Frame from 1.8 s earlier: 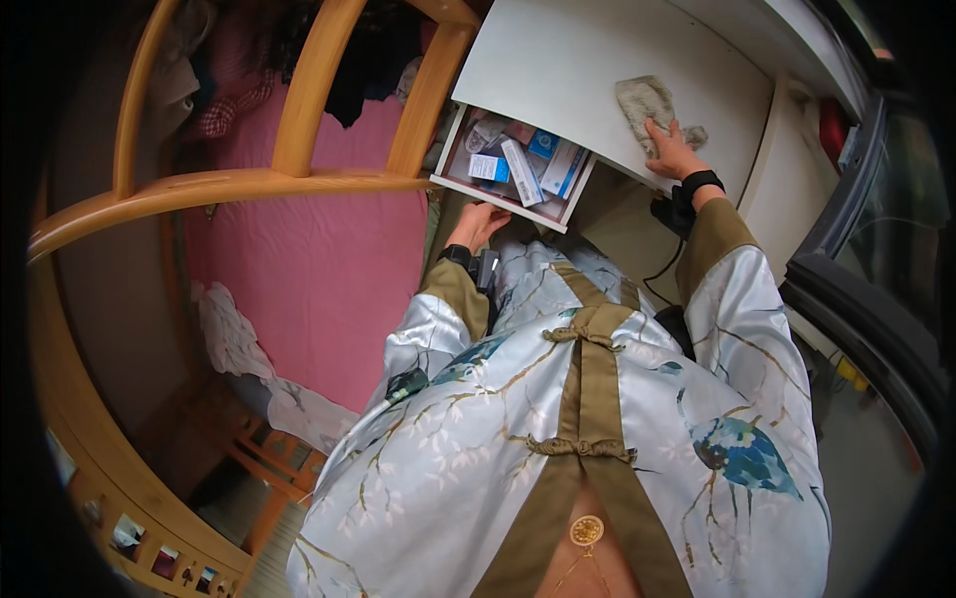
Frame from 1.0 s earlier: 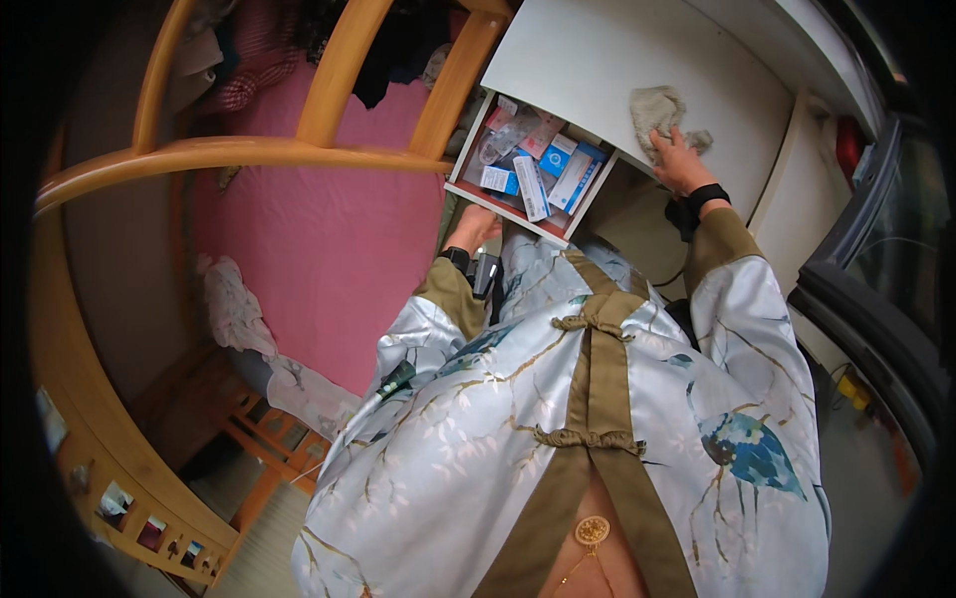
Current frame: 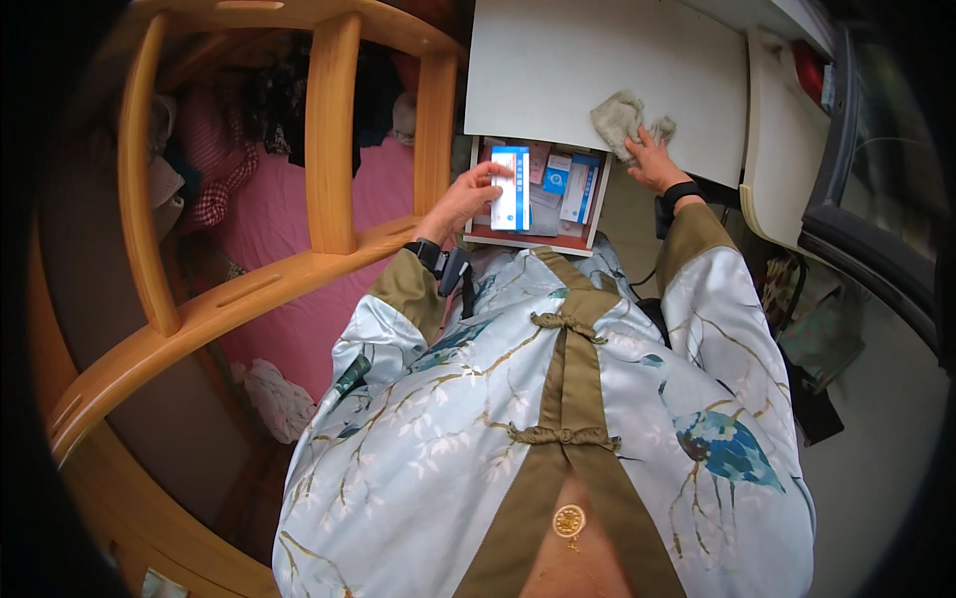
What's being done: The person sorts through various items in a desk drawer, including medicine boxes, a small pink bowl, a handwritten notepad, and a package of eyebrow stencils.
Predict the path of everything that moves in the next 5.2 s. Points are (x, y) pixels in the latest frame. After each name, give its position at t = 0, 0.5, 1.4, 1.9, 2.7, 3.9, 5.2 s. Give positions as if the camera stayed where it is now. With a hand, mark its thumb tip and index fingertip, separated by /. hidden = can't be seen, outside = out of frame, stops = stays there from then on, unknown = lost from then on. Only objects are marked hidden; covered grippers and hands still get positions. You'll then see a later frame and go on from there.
beige cleaning cloth: (626, 123) (628, 146) (656, 83) stops
long white and blue medicine box: (511, 188) (595, 106) (641, 113) (649, 111) (658, 69) (712, 117) (714, 119)
left hand: (504, 194)/(513, 177) (560, 103)/(548, 81) (590, 101)/(596, 76) (605, 101)/(596, 61) (544, 81)/(541, 65) (469, 162)/(472, 163) (517, 172)/(516, 172)
right hand: (632, 173)/(626, 139) (632, 145)/(626, 136) (627, 157)/(602, 103) (625, 129)/(638, 78) (650, 115)/(666, 75) (704, 131)/(722, 134) (607, 145)/(602, 151)

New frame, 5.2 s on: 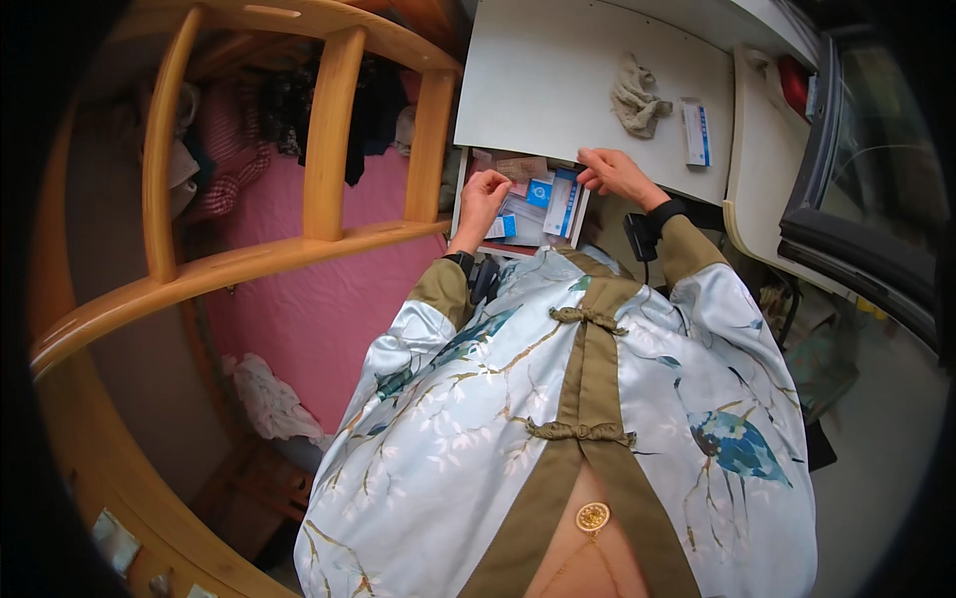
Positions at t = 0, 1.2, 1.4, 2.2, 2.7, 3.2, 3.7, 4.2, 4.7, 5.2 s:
silver pill blister pack: hidden (525, 162) (539, 140) (580, 96) stops
folded white printed leaflet: hidden hidden hidden hidden hidden (513, 160) (516, 145) (543, 119) (519, 109) (493, 100)
left hand: (504, 182)/(503, 183) (503, 173)/(514, 164) (507, 159)/(521, 147) (484, 154)/(491, 150) (488, 162)/(492, 158) (479, 161)/(492, 160) (489, 122)/(483, 120) (497, 109)/(490, 88) (484, 104)/(480, 99) (476, 99)/(469, 104)
right hand: (587, 155)/(585, 163) (550, 178)/(551, 177) (540, 164)/(543, 171) (579, 154)/(577, 156) (570, 169)/(568, 171) (539, 163)/(537, 141) (547, 149)/(537, 141) (572, 118)/(563, 122) (565, 123)/(563, 97) (525, 157)/(525, 110)

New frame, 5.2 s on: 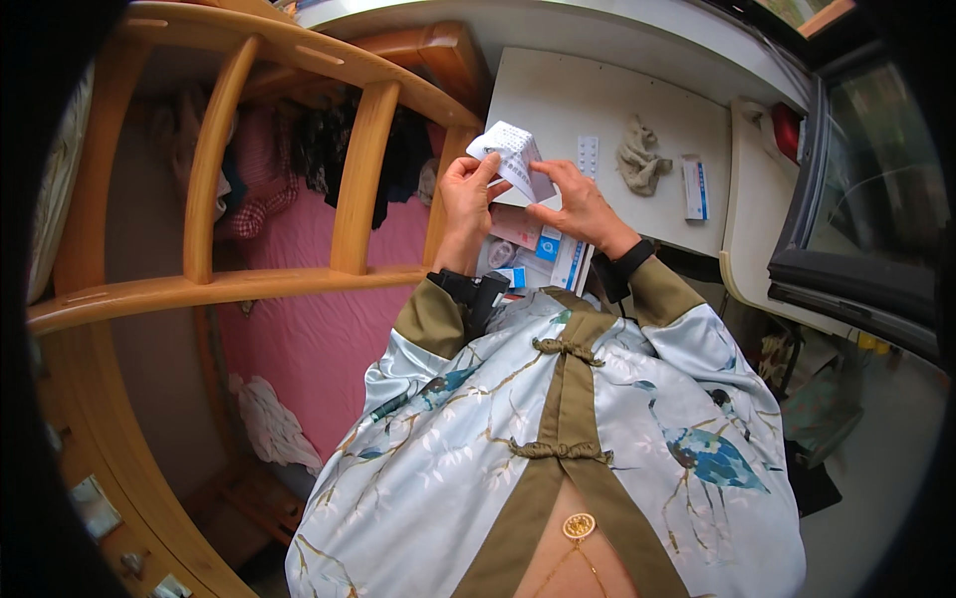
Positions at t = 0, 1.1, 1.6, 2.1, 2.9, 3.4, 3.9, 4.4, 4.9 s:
folded white printed leaflet: (508, 157) (691, 184) (694, 179) (703, 165) (710, 171) stops
small pink bowl: (500, 253) (500, 253) (500, 253) (500, 253) (500, 253) (506, 253) (505, 240) (530, 200) (545, 188)
left hand: (494, 156)/(488, 159) (487, 181)/(497, 185) (474, 191)/(485, 193) (467, 191)/(478, 196) (483, 239)/(487, 243) (506, 254)/(491, 252) (493, 241)/(497, 249) (509, 198)/(536, 207) (534, 188)/(541, 177)
right hand: (534, 209)/(536, 168) (704, 202)/(705, 207) (679, 204)/(696, 190) (682, 186)/(712, 177) (584, 207)/(575, 186) (614, 234)/(609, 204) (608, 235)/(605, 204) (547, 189)/(535, 180) (564, 170)/(558, 172)

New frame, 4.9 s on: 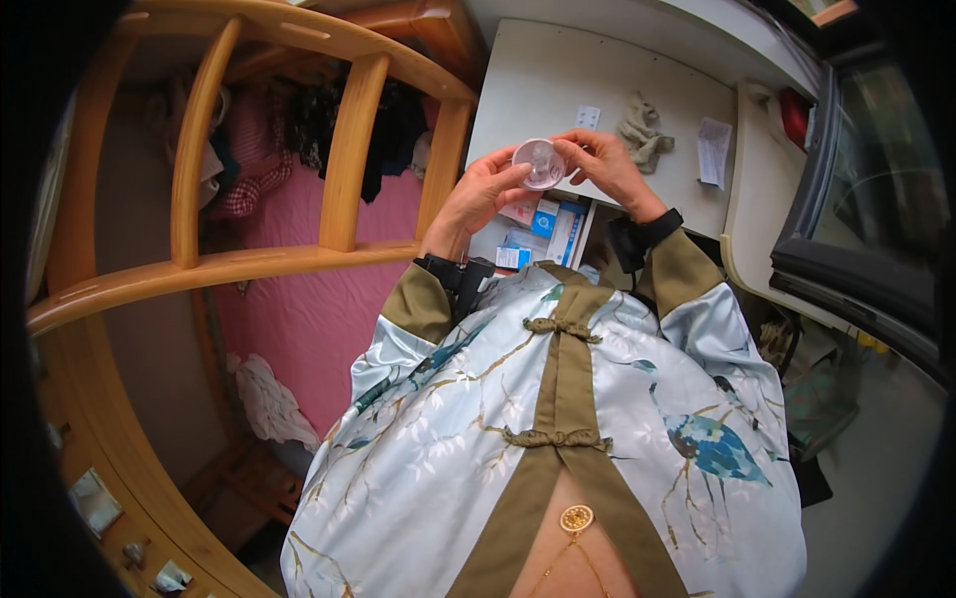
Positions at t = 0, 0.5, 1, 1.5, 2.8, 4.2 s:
small pink bowl: (538, 164) (521, 163) (510, 167) (521, 162) (508, 168) (525, 109)
left hand: (527, 164)/(535, 153) (523, 165)/(533, 151) (514, 168)/(532, 158) (491, 142)/(531, 149) (509, 192)/(501, 139) (505, 244)/(496, 245)
right hand: (559, 146)/(552, 148) (548, 165)/(536, 144) (541, 152)/(534, 150) (548, 142)/(552, 153) (528, 168)/(522, 154) (579, 194)/(576, 195)

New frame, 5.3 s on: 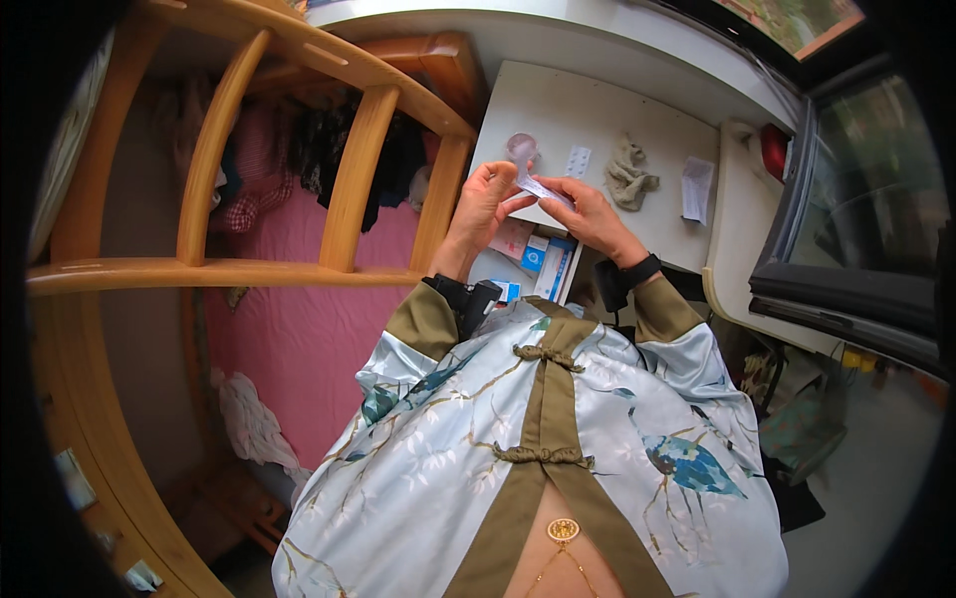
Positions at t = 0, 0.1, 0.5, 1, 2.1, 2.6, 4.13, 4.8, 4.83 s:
white leaflet with QR code: (538, 187) (539, 183) (545, 187) (536, 182) (695, 185) stops
left hand: (508, 167)/(517, 168) (523, 174)/(522, 166) (527, 177)/(525, 163) (505, 169)/(518, 168) (480, 192)/(493, 193) (479, 191)/(493, 193) (516, 255)/(518, 263) (497, 274)/(492, 270) (496, 277)/(490, 273)
right hand: (546, 204)/(544, 184) (546, 201)/(545, 183) (560, 183)/(546, 189) (574, 182)/(567, 183) (698, 212)/(700, 209) (693, 218)/(700, 218) unknown

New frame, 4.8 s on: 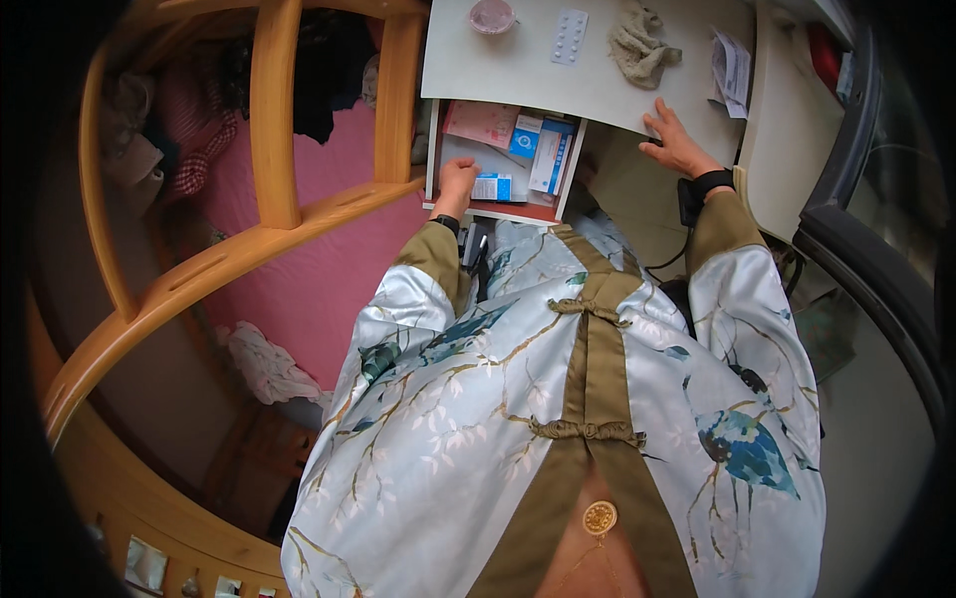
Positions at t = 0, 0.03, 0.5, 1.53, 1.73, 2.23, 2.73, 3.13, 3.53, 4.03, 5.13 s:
small blue and white medicine box: (491, 187) (491, 187) (505, 194) (547, 59) outside outside stops
small blue and white medicine box: (524, 138) (524, 138) (524, 138) (524, 138) (524, 138) (524, 138) (524, 138) (524, 138) (526, 145) (525, 127) outside
left hand: (480, 165)/(473, 160) (480, 169)/(472, 163) (504, 199)/(485, 175) (489, 113)/(505, 113) (446, 130)/(459, 122) (416, 166)/(432, 158) (516, 129)/(519, 151) (520, 129)/(514, 149) (520, 115)/(532, 123) (512, 122)/(517, 131) (481, 153)/(489, 161)
right hand: (642, 149)/(641, 118) (641, 149)/(641, 117) (639, 149)/(641, 116) (551, 79)/(549, 42) (560, 12)/outside outside (580, 114)/(576, 104) (578, 142)/(572, 131) (571, 144)/(567, 133) (531, 135)/(530, 100) (600, 72)/(602, 66)

